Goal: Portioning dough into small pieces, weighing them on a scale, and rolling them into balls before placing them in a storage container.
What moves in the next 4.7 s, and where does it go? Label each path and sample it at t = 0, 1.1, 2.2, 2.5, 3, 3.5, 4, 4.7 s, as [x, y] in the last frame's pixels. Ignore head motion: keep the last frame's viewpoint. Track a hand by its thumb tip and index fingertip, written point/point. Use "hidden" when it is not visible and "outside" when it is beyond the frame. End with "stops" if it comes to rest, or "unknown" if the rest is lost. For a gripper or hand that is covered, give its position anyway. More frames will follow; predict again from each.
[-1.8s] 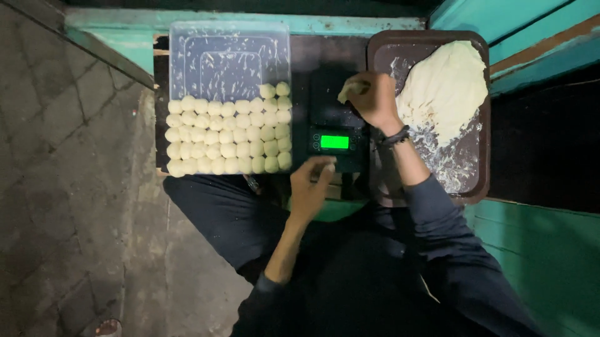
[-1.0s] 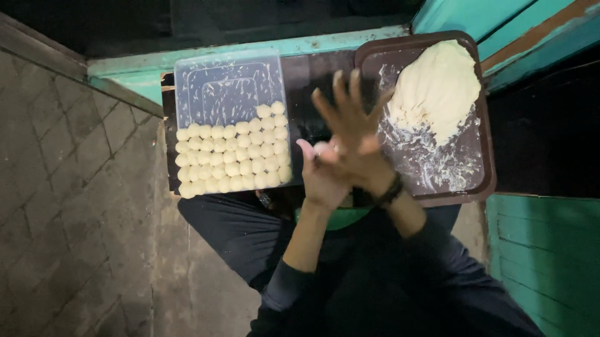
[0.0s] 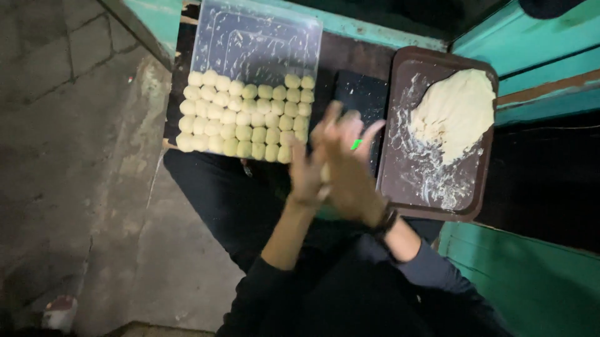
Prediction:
dough ball: [325, 174] hidden [362, 99] [362, 99] [362, 99] [317, 89] [270, 79] [274, 86]
left hand: [295, 138]/[335, 107] [342, 153]/[375, 134] [286, 110]/[290, 112] [281, 154]/[283, 161] [333, 189]/[332, 191] [321, 181]/[322, 183] [320, 182]/[323, 182] [316, 181]/[317, 183]
right hand: [287, 265]/[270, 187] [337, 189]/[362, 138] [585, 150]/[571, 151] [578, 158]/[561, 165] [461, 123]/[465, 118] [353, 114]/[352, 103] [273, 81]/[265, 58] [279, 88]/[272, 73]

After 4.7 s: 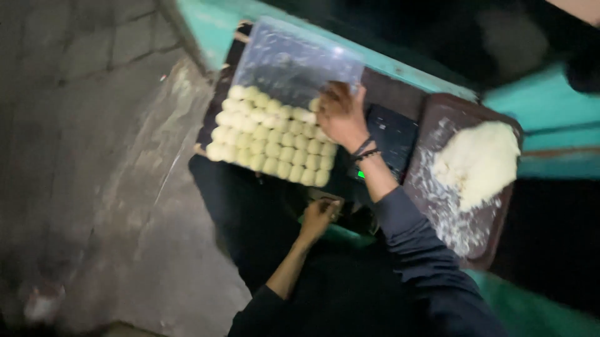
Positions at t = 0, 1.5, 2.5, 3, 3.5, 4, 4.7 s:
ragged dough piece: hidden [455, 197] [411, 173] [417, 170] [389, 137] stops
left hand: [339, 202]/[338, 203] [398, 239]/[393, 230] [404, 176]/[400, 171] [402, 176]/[397, 166] [392, 148]/[388, 118] [390, 151]/[386, 141] [361, 218]/[355, 217]
right hand: [322, 108]/[317, 93] [454, 201]/[464, 193] [443, 168]/[441, 150] [482, 192]/[454, 160] [444, 178]/[452, 164] [421, 163]/[429, 154] [496, 206]/[506, 198]

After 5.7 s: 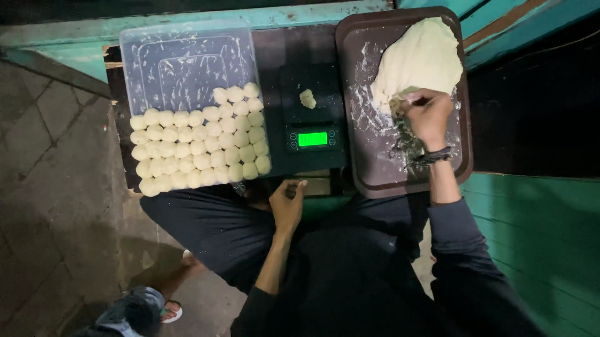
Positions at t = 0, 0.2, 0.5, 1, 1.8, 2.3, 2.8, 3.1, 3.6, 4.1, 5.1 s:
small pinch of dough: hidden hidden [389, 138] [345, 159] [301, 104] hidden hidden hidden hidden hidden hidden
small pinch of dough: hidden hidden hidden hidden hidden hidden hidden hidden [428, 92] [348, 163] hidden
left hand: [303, 181]/[301, 184] [304, 181]/[303, 183] [334, 178]/[329, 170] [346, 156]/[345, 147] [303, 110]/[306, 98] [320, 103]/[318, 101] [313, 156]/[310, 155] [326, 181]/[317, 181] [326, 181]/[321, 182] [362, 162]/[345, 145] [301, 102]/[307, 94]
right hand: [399, 100]/[402, 97] [408, 102]/[415, 92] [393, 143]/[392, 102] [364, 150]/[360, 124] [369, 143]/[367, 128] [413, 130]/[413, 119] [401, 106]/[406, 80] [400, 97]/[400, 96] [427, 93]/[426, 86] [359, 174]/[359, 136] [371, 150]/[374, 139]

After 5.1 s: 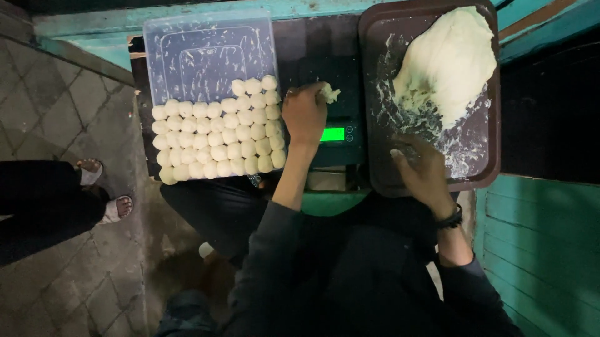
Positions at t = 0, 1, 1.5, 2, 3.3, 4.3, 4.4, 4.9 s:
left hand: [319, 97]/[325, 89] [325, 154]/[327, 151] [341, 180]/[341, 178] [339, 179]/[340, 177] [340, 148]/[346, 147] [310, 84]/[316, 84] [306, 79]/[308, 75] [294, 190]/[294, 184]
right hand: [388, 150]/[392, 138] [384, 115]/[392, 108] [448, 67]/[446, 62] [421, 86]/[418, 92] [365, 157]/[370, 132] [436, 102]/[438, 93] [440, 99]/[441, 91] [461, 89]/[461, 65]

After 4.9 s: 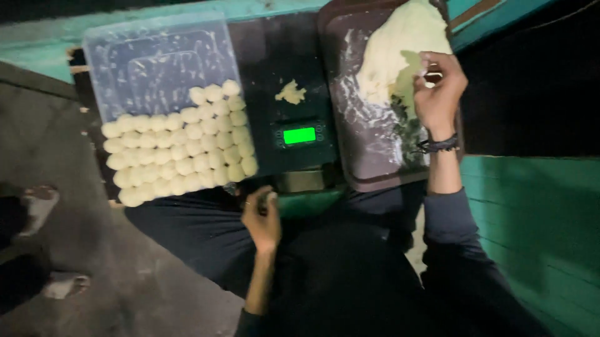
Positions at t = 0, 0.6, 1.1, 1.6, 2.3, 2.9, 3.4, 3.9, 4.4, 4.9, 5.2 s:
small pinch of dough: hidden hidden [390, 115] [364, 144] [332, 179] [306, 174] [318, 179] [317, 155] hidden hidden hidden
left hand: [271, 195]/[270, 189] [275, 188]/[275, 183] [299, 184]/[303, 177] [362, 145]/[359, 139] [338, 185]/[337, 179] [306, 172]/[315, 162] [324, 181]/[321, 175] [317, 157]/[318, 152] [290, 100]/[288, 80] [269, 77]/[263, 69] [269, 171]/[268, 168]
right hand: [423, 80]/[420, 56] [395, 88]/[395, 80] [389, 118]/[402, 77] [359, 150]/[363, 122] [331, 177]/[334, 170] [311, 178]/[304, 170] [317, 179]/[317, 161] [348, 167]/[351, 153] [382, 145]/[383, 135] [384, 140]/[382, 132] [392, 120]/[399, 111]

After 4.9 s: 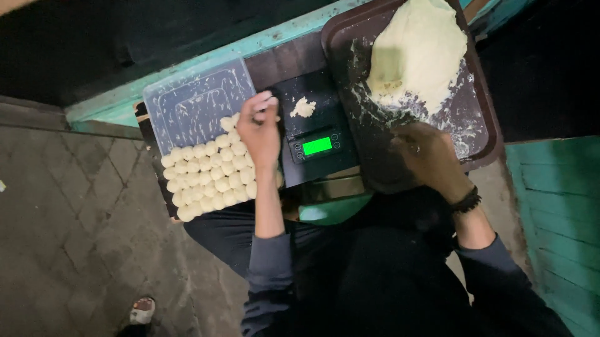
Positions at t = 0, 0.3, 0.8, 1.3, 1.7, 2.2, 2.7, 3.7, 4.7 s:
small pinch of dough: hidden hidden hidden hidden [374, 115] [336, 136] [299, 113] hidden hidden
left hand: [275, 99]/[269, 94] [284, 182]/[284, 179] [306, 197]/[303, 193] [302, 196]/[303, 193] [317, 190]/[316, 183] [337, 136]/[339, 132] [304, 119]/[299, 108] [298, 148]/[299, 149] [352, 161]/[349, 154]
right hand: [393, 140]/[390, 132] [398, 119]/[402, 109] [399, 95]/[401, 75] [397, 86]/[395, 78] [373, 115]/[368, 80] [356, 133]/[342, 103] [395, 104]/[387, 89] [405, 102]/[408, 80] [383, 137]/[385, 93]

